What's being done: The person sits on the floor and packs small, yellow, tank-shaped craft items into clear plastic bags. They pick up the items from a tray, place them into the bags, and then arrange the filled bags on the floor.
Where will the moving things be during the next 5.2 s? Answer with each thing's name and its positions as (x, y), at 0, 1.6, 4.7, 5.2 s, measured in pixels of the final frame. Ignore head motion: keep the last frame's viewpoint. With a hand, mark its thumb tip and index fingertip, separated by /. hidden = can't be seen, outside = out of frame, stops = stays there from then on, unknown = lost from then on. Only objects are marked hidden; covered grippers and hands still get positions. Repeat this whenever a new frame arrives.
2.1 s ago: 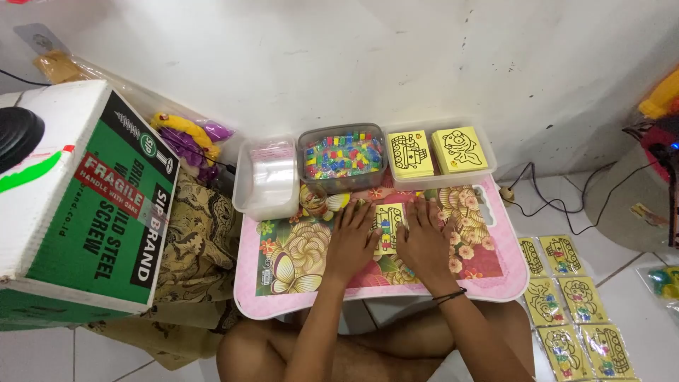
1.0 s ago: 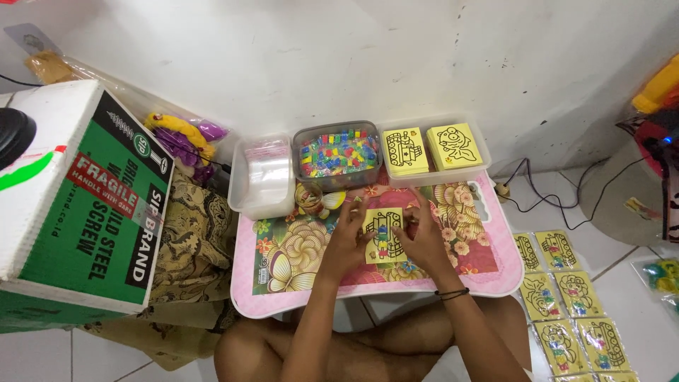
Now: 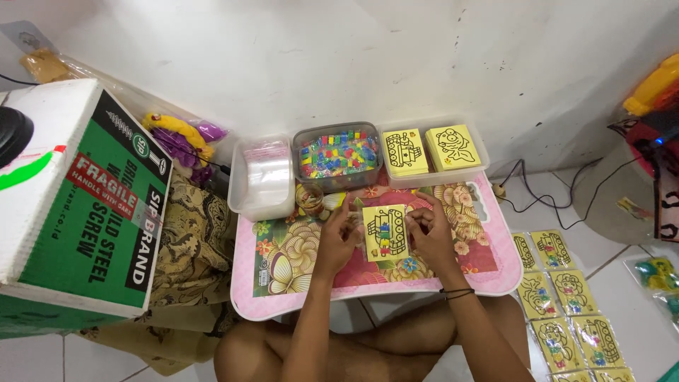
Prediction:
bagged yellow tank card with colorful pieces: (385, 232) (608, 296) (532, 235) (539, 231)
left hand: (360, 230)/(349, 194) (355, 232)/(357, 226) unknown
right hand: (408, 218)/(417, 193) (632, 290)/(627, 293) (526, 245)/(527, 231) (543, 231)/(539, 233)

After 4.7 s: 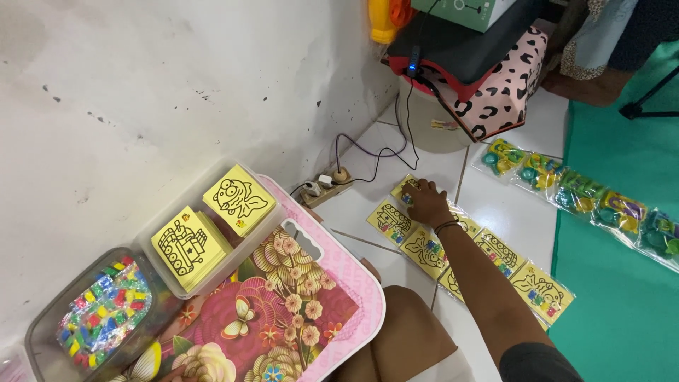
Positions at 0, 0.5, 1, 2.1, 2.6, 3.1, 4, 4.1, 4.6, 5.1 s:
bagged yellow tank card with colorful pieces: (410, 194) (410, 194) (425, 214) stops
clear plastic bag: hidden hidden hidden hidden hidden outside outside (38, 380) (206, 355) (204, 353)
right hand: (410, 208)/(404, 193) (412, 192)/(410, 196) (362, 225)/(365, 219) (201, 350)/(218, 340) (203, 349)/(219, 340) (194, 348)/(214, 338) (196, 349)/(212, 341) (184, 343)/(220, 334) (240, 300)/(224, 310) (218, 327)/(217, 321)

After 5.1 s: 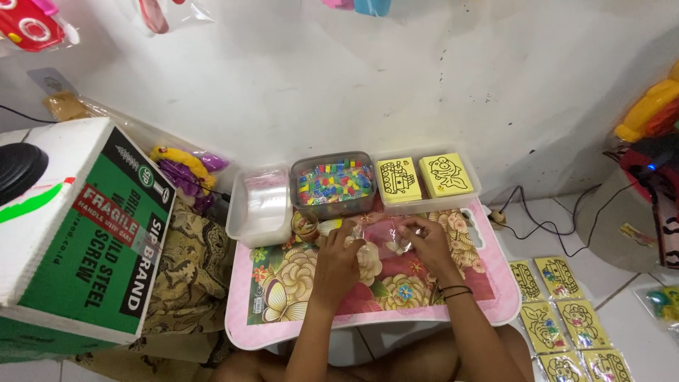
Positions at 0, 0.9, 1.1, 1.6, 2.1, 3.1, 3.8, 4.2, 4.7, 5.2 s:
clear plastic bag: (384, 236) (375, 234) (373, 231) (368, 236) (367, 233) (376, 229) (367, 229) stops
left hand: (353, 250)/(365, 244) (355, 242)/(358, 250) (350, 241)/(351, 256) (349, 240)/(352, 249) (343, 242)/(352, 241) (347, 238)/(347, 245) (342, 234)/(347, 235) stops
right hand: (399, 228)/(397, 225) (406, 220)/(402, 223) (409, 215)/(406, 218) (393, 221)/(386, 223) (389, 213)/(378, 236) (421, 210)/(409, 213) (419, 188)/(424, 190) (416, 184)/(424, 187) (408, 190)/(426, 192) (406, 186)/(415, 179)

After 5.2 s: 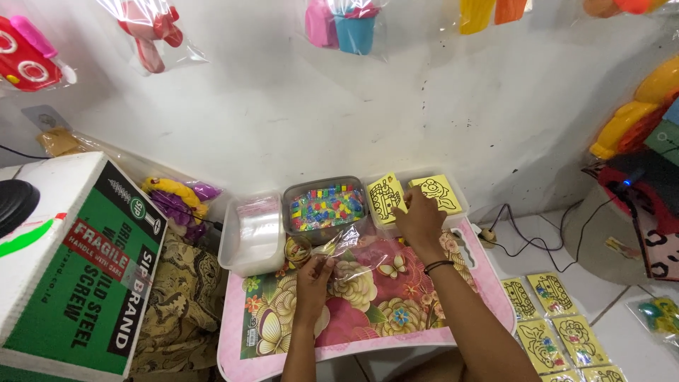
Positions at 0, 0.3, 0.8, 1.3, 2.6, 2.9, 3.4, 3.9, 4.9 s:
yellow tank picture card: (387, 197) (422, 199) (404, 241) (412, 239) (395, 250) (392, 252) (377, 255) (363, 254) (345, 259)
left hand: (332, 261)/(338, 261) (331, 259)/(338, 265) (331, 261)/(337, 266) (331, 261)/(336, 266) (336, 263)/(338, 261) (336, 262)/(338, 261) (332, 261)/(338, 263) (341, 269)/(338, 265) (346, 268)/(339, 272)
right hand: (395, 210)/(404, 204) (437, 204)/(446, 201) (423, 232)/(423, 229) (434, 234)/(431, 230) (406, 245)/(408, 232) (399, 251)/(404, 237) (396, 248)/(398, 243) (393, 248)/(390, 243) (380, 266)/(375, 248)

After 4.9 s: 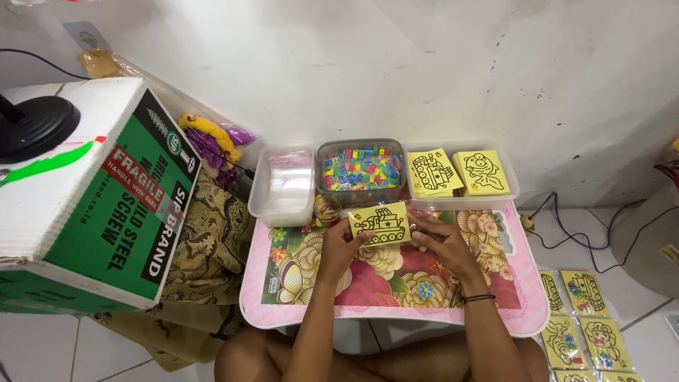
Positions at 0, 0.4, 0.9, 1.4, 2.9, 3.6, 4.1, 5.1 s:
clear plastic bag: (387, 224) (398, 233) (398, 234) (398, 234) (393, 230) (392, 236) stops
yellow tank picture card: (379, 224) (389, 234) (389, 234) (389, 235) (380, 233) stops
left hand: (378, 233)/(370, 236) (383, 245)/(378, 229) (371, 237)/(376, 234) (369, 234)/(378, 239) (363, 232)/(371, 234) stops
right hand: (412, 236)/(409, 217) (411, 237)/(417, 236) (413, 234)/(416, 239) (414, 233)/(416, 241) (419, 230)/(413, 228) (421, 225)/(419, 245) (423, 225)/(418, 244) (423, 221)/(416, 232)

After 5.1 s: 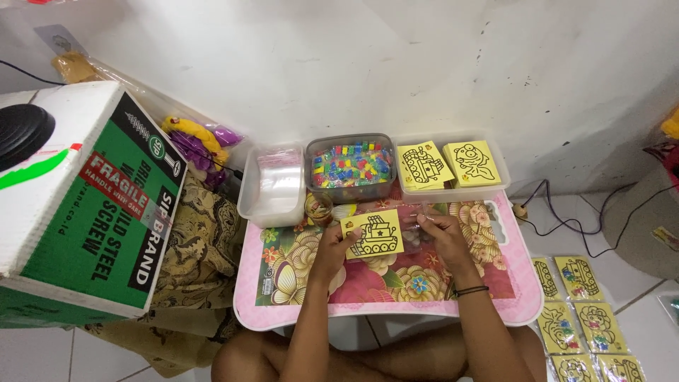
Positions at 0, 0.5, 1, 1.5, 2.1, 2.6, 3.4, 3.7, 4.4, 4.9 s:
left hand: (356, 229)/(364, 233) (356, 232)/(362, 226) (354, 231)/(360, 223) (354, 231)/(361, 226) (355, 233)/(357, 220) (353, 232)/(358, 222) (354, 232)/(359, 222) (354, 230)/(362, 225) stops
right hand: (414, 215)/(408, 226) (416, 216)/(410, 214) (414, 218)/(418, 230) (412, 220)/(422, 232) (411, 223)/(423, 230) (411, 221)/(427, 225) (419, 215)/(420, 210) stops

